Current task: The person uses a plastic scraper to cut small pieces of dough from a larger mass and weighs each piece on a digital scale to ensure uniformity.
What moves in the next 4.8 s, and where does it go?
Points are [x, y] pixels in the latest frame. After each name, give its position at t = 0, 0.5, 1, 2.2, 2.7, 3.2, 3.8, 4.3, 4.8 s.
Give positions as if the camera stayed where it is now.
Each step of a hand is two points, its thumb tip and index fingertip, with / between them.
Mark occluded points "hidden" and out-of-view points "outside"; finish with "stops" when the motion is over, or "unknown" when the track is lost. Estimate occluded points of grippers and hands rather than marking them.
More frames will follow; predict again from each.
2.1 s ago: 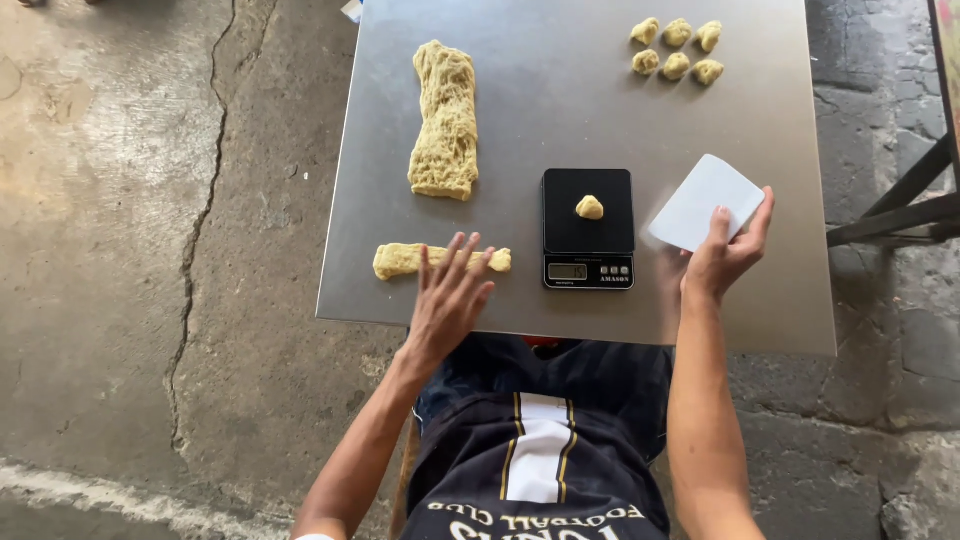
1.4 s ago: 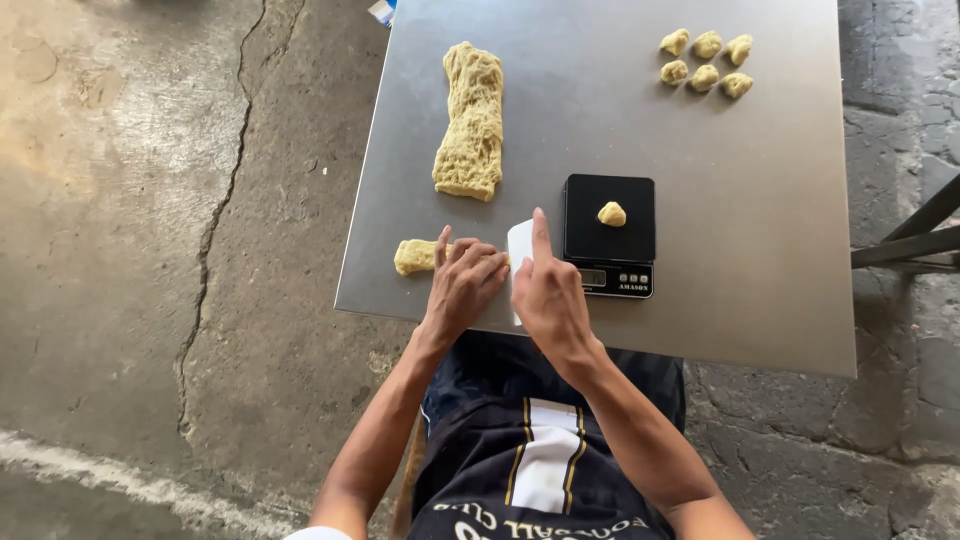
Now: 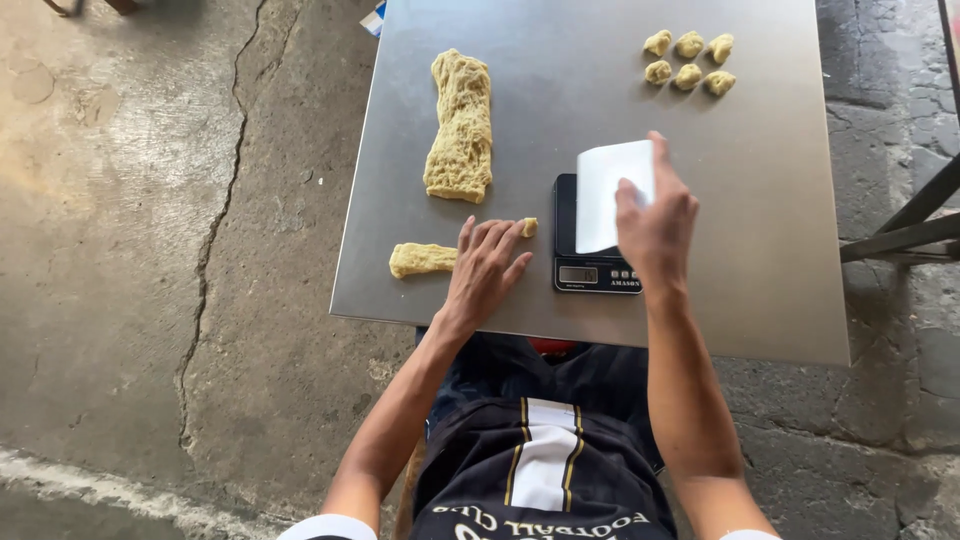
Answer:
white plastic dough scraper: [612, 192] [716, 227] [711, 234] [701, 229] stops
small dough ball: [602, 212] [602, 212] [602, 212] [602, 212] [611, 212] [584, 174] [591, 187] [619, 195] [612, 223]
left hand: [528, 253]/[525, 225] [593, 206]/[606, 196] [596, 243]/[595, 226] [528, 263]/[531, 233] [605, 222]/[614, 208] [595, 183]/[601, 163] [611, 178]/[615, 196] [643, 204]/[652, 166] [582, 219]/[585, 195]
right hand: [625, 183]/[652, 132] [736, 234]/[782, 216] [729, 240]/[771, 220] [718, 232]/[757, 211] [718, 232]/[758, 211] [723, 230]/[763, 209] [717, 228]/[756, 207] stops

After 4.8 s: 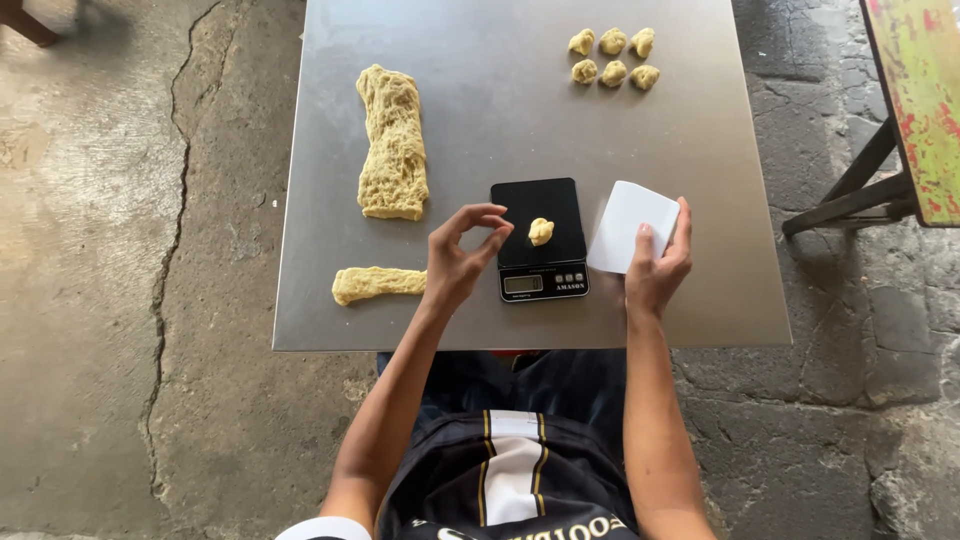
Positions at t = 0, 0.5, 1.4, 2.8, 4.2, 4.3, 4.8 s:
white plastic dough scraper: [631, 226] [632, 227] [631, 229] [475, 307] [582, 227] [627, 224] [653, 234]
small dough ball: [540, 231] [540, 231] [531, 259] [462, 309] [418, 321] [412, 318] [463, 237]
left hand: [509, 231]/[508, 207] [503, 246]/[495, 228] [529, 263]/[536, 244] [466, 315]/[467, 311] [401, 319]/[428, 308] [401, 306]/[423, 304] [484, 226]/[496, 219]
right hand: [647, 228]/[681, 200] [646, 228]/[681, 202] [647, 231]/[682, 203] [488, 322]/[481, 272] [584, 228]/[630, 183] [627, 220]/[679, 186] [658, 232]/[708, 207]

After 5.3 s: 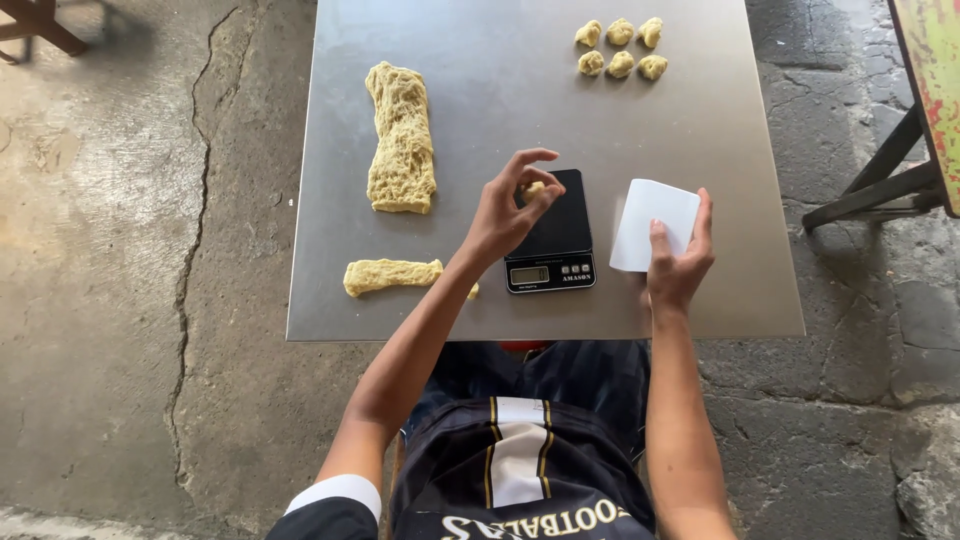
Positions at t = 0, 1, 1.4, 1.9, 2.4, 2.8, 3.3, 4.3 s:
small dough ball: [534, 191] [535, 205] [535, 205] [535, 205] [547, 209] [506, 173] [539, 188] [551, 214]
left hand: [557, 192]/[558, 156] [450, 297]/[455, 300] [470, 294]/[468, 291] [496, 256]/[513, 240] [550, 206]/[555, 193] [502, 186]/[506, 154] [550, 195]/[545, 160] [488, 265]/[494, 246]

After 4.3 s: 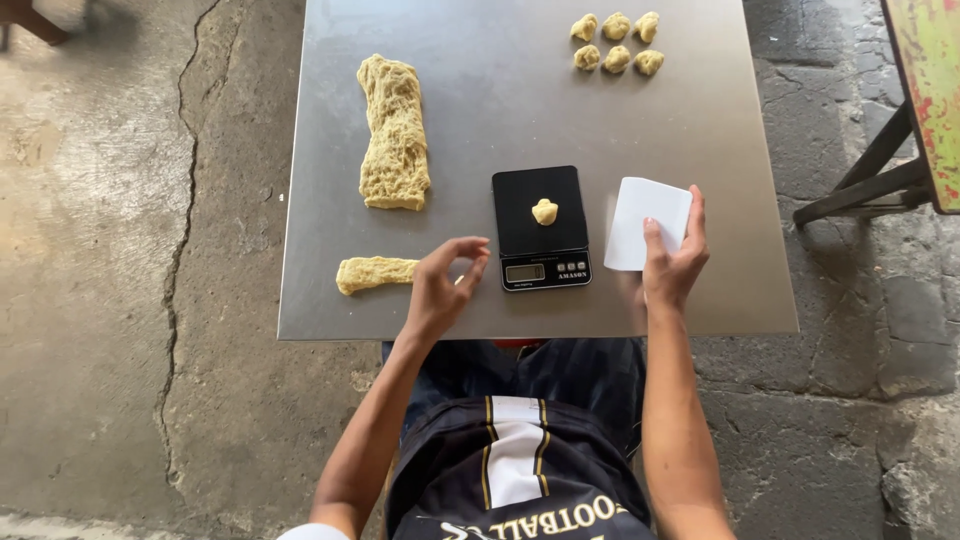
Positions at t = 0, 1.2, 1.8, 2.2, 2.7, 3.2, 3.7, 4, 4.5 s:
white plastic dough scraper: [648, 224] [464, 271] [548, 214] [650, 222] [650, 224] stops
left hand: [484, 262]/[489, 243] [457, 292]/[454, 280] [435, 286]/[442, 271] [523, 221]/[515, 208] [560, 228]/[555, 202] [493, 245]/[488, 209] [468, 281]/[441, 237] [474, 281]/[454, 241] [560, 221]/[559, 190]
right hand: [652, 218]/[695, 188] [473, 289]/[462, 233] [545, 212]/[587, 160] [657, 220]/[711, 196] [654, 222]/[702, 195] [652, 224]/[698, 196] [647, 225]/[692, 196] stops

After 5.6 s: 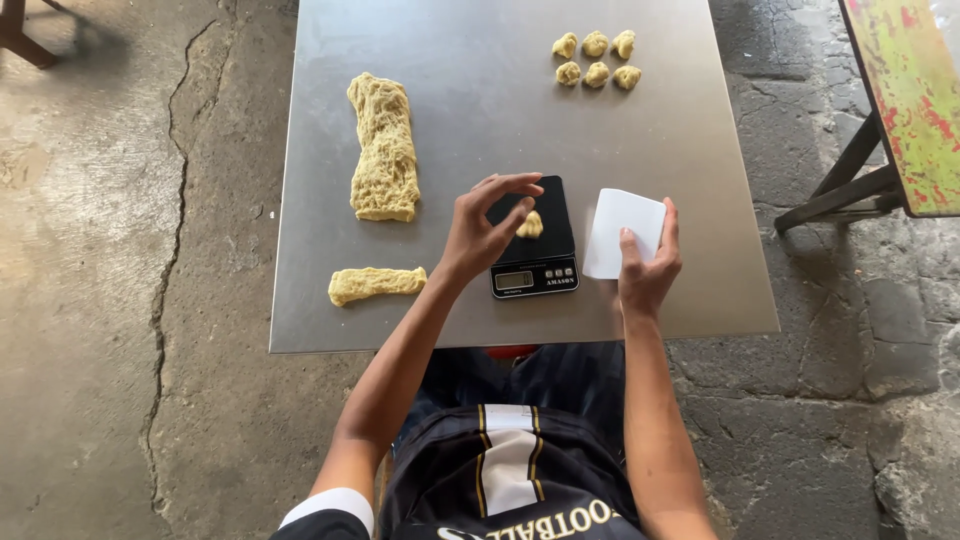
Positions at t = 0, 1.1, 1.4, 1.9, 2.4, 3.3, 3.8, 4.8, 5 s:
small dough ball: [530, 225] [530, 225] [530, 225] [530, 225] [530, 225] [534, 231] [467, 194] [525, 85] [541, 78]
left hand: [532, 201]/[541, 176] [521, 204]/[533, 192] [528, 230]/[534, 197] [515, 232]/[519, 201] [436, 288]/[451, 273] [538, 242]/[539, 209] [454, 181]/[474, 164] [532, 63]/[528, 66] [532, 51]/[532, 41]

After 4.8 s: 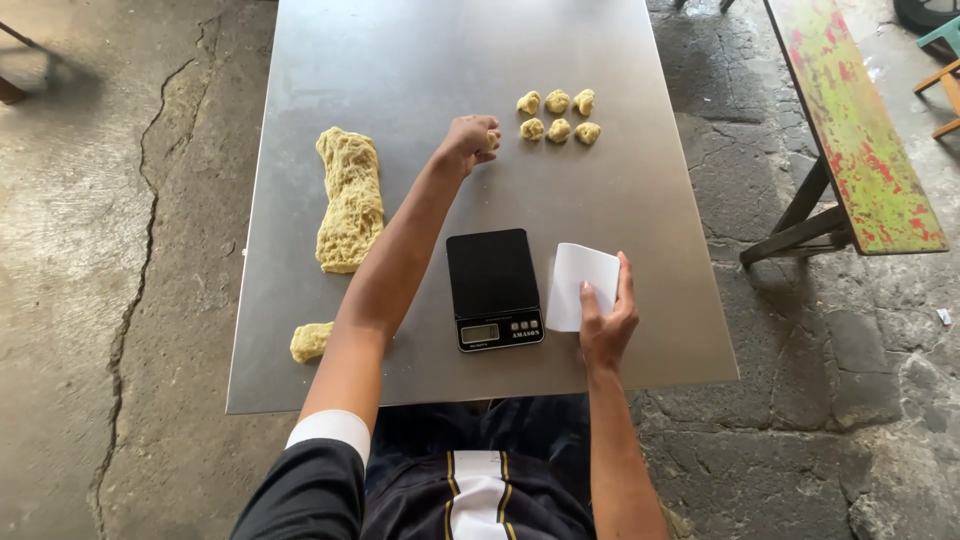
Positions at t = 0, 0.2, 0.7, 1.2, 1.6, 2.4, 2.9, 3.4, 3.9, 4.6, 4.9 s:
narrow dough strip: [315, 341] [315, 341] [315, 341] [315, 341] [315, 341] [315, 341] [315, 341] [315, 341] [342, 351] [319, 363] [388, 361]
small dough ball: [490, 141] [505, 134] [493, 99] [497, 96] [502, 97] [497, 107] stops
left hand: [496, 120]/[494, 123] [496, 110]/[497, 100] [490, 104]/[494, 92] [484, 110]/[500, 88] [490, 112]/[507, 96] [374, 215]/[357, 186] [387, 246]/[379, 214] [402, 376]/[382, 324] [387, 362]/[381, 339] [332, 348]/[325, 313] [354, 374]/[362, 364]

